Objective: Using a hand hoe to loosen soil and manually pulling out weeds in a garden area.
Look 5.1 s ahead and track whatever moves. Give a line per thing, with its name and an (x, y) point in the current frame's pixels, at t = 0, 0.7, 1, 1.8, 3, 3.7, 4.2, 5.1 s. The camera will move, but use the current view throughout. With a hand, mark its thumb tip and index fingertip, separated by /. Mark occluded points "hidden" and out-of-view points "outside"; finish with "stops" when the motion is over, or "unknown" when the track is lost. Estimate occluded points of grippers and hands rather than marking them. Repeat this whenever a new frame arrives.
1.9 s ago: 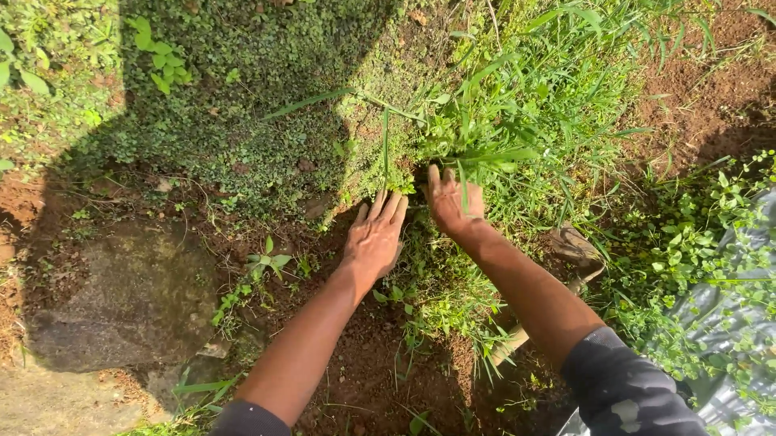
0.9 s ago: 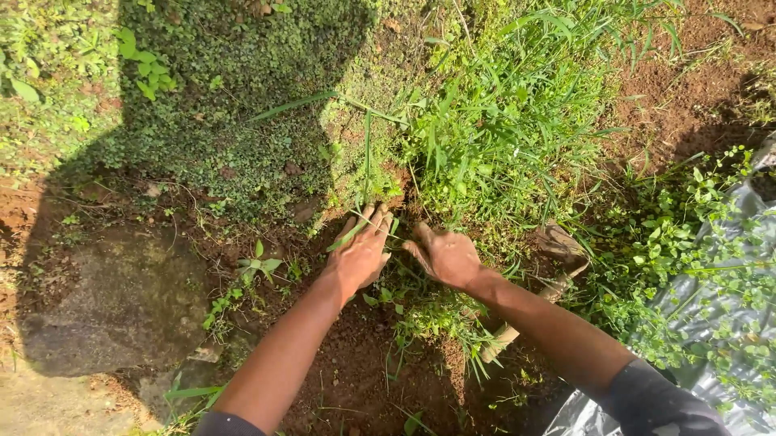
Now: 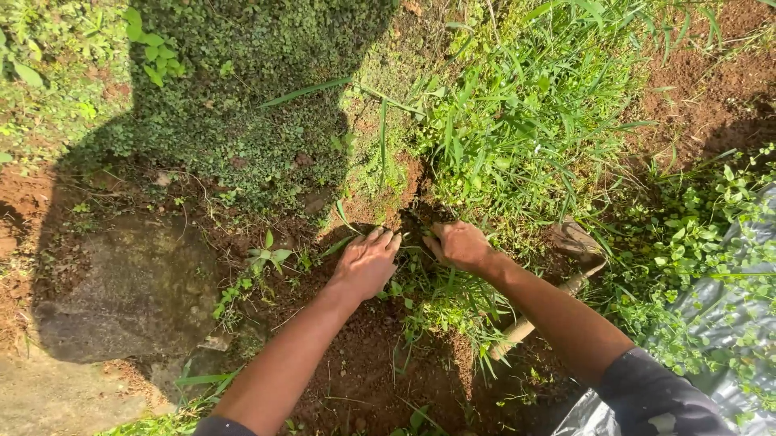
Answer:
bunch of grassy weeds: (449, 297) (451, 292) (454, 296) (455, 306) (453, 326) (441, 353) (449, 357) (449, 357)
left hand: (382, 265)/(401, 239) (398, 264)/(403, 233) (389, 266)/(400, 238) (404, 273)/(413, 242) (411, 292)/(428, 269) (411, 311)/(419, 303) (437, 301)/(430, 302) (683, 364)/(695, 349)
right hand: (448, 245)/(437, 237) (440, 207)/(448, 200) (445, 216)/(448, 199) (458, 242)/(460, 225) (461, 280)/(464, 276) (446, 305)/(452, 291) (489, 307)/(489, 283) outside

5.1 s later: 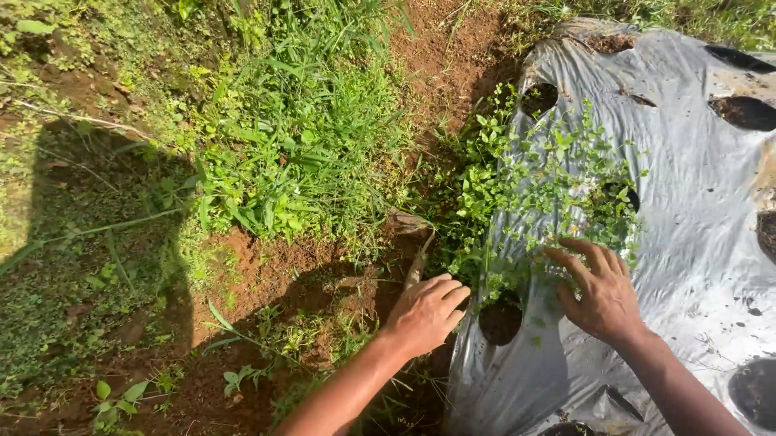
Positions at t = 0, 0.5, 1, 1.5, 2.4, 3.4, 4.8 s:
bushy small-leaved weed: (564, 188) (564, 188) (564, 188) (523, 207) (503, 209) (500, 206) (534, 185)
left hand: (458, 310)/(466, 291) (484, 296)/(497, 278) (491, 290)/(502, 270) (559, 282)/(551, 267) (556, 249)/(551, 230) (566, 241)/(552, 233) (430, 299)/(451, 276)
right hand: (556, 281)/(544, 248) (544, 267)/(551, 264) (530, 259)/(547, 266) (598, 224)/(607, 202) (560, 234)/(567, 204) (557, 234)/(564, 224) (574, 224)/(586, 209)

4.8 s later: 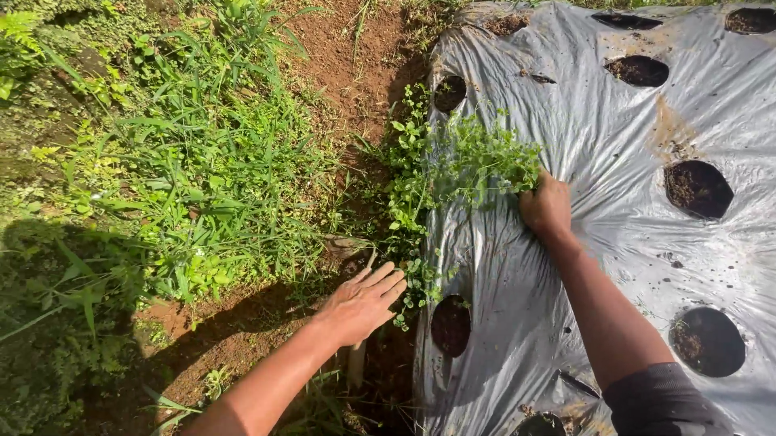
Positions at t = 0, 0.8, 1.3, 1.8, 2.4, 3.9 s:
hand hoe with wooden handle: (361, 297) (361, 297) (364, 307) (348, 298) (306, 314) (303, 314)
bushy small-leaved weed: (487, 160) (374, 259) (377, 243) (382, 210) (358, 260) (342, 287)
left hand: (389, 313)/(407, 283) (326, 349)/(339, 337) (362, 330)/(352, 313) (343, 337)/(336, 318) (306, 350)/(298, 342) (326, 349)/(343, 311)
right hand: (524, 198)/(533, 180) (410, 290)/(398, 253) (417, 267)/(414, 266) (427, 231)/(421, 226) (389, 314)/(391, 297) (375, 331)/(368, 325)

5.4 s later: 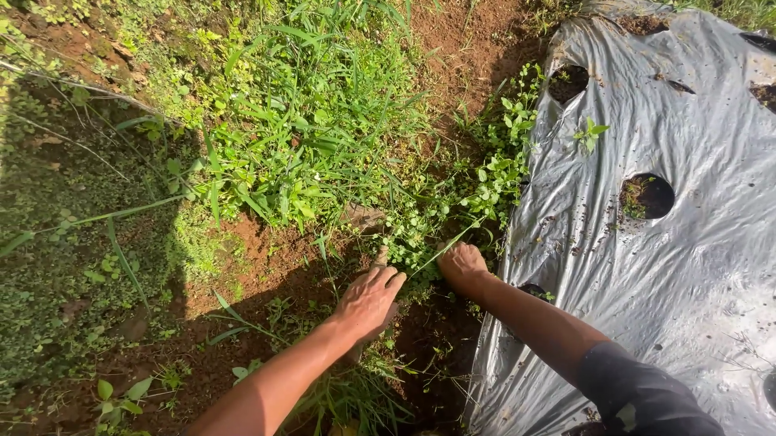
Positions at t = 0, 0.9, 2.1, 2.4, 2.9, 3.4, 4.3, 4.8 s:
hand hoe with wooden handle: (377, 264) (377, 264) (345, 259) (368, 250) (436, 245) (469, 218) (456, 222) (465, 214)
bushy small-leaved weed: (418, 240) (417, 262) (373, 347) (375, 338) stops
left hand: (374, 298)/(402, 278) (379, 300)/(389, 280) (354, 294)/(338, 274) (375, 286)/(364, 271) (444, 283)/(432, 265) (347, 297)/(352, 278) (377, 280)/(377, 257) (380, 271)/(383, 248)
right hand: (453, 268)/(452, 265) (447, 298)/(456, 288) (386, 375)/(363, 333) (402, 298)/(397, 290) (432, 297)/(441, 275) (444, 276)/(471, 268) (444, 257)/(449, 255) (447, 250)/(454, 254)

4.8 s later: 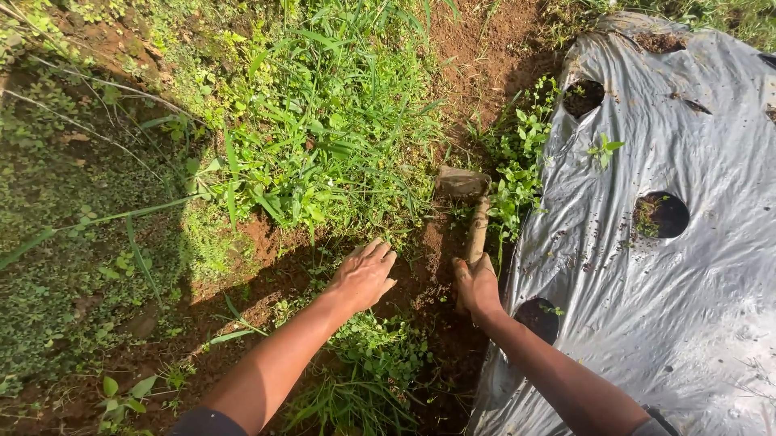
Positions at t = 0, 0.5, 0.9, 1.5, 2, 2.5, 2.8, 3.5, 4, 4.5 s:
hand hoe with wooden handle: (478, 225) (467, 228) (484, 224) (465, 229) (468, 226) (480, 216) (471, 222) (472, 237) (461, 213) (451, 220)
left hand: (391, 280)/(394, 256) (393, 279)/(396, 255) (408, 270)/(415, 243) (409, 266)/(417, 237) (395, 252)/(409, 234) (400, 252)/(404, 238) (398, 255)/(403, 241) (387, 269)/(394, 252) (376, 279)/(394, 256) (389, 282)/(400, 257)
right hand: (459, 261)/(465, 265) (453, 268)/(461, 270) (462, 258)/(469, 261) (453, 265)/(460, 269) (452, 263)/(464, 258) (467, 256)/(468, 254) (449, 263)/(462, 259) (454, 283)/(466, 271) (440, 253)/(451, 249) (439, 253)/(449, 250)

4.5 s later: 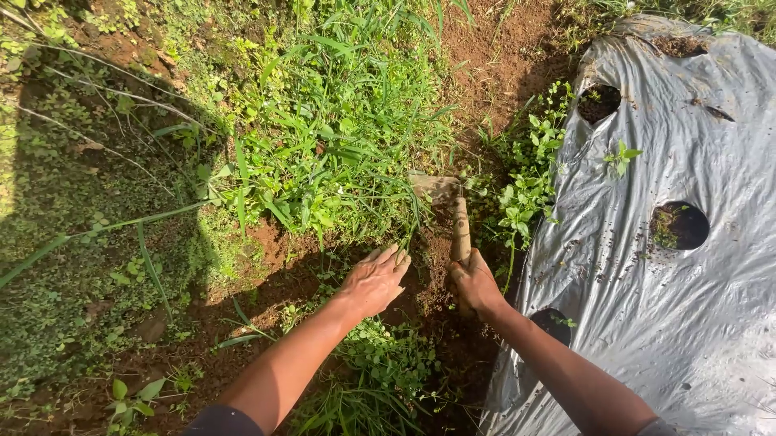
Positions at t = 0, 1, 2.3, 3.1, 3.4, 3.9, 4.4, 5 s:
hand hoe with wooden handle: (461, 225) (462, 251) (447, 257) (462, 275) (468, 270) (446, 288) (459, 278) (460, 276)
left hand: (397, 287)/(408, 262) (395, 297)/(403, 271) (391, 300)/(404, 278) (380, 297)/(404, 278) (383, 297)/(403, 278) (391, 297)/(409, 276) (384, 315)/(387, 295) (389, 295)/(388, 276)
right hand: (448, 259)/(458, 256) (453, 302)/(465, 281) (441, 299)/(446, 294) (455, 319)/(466, 309) (458, 315)/(466, 305) (440, 341)/(448, 334) (448, 331)/(460, 316) (453, 327)/(460, 317)

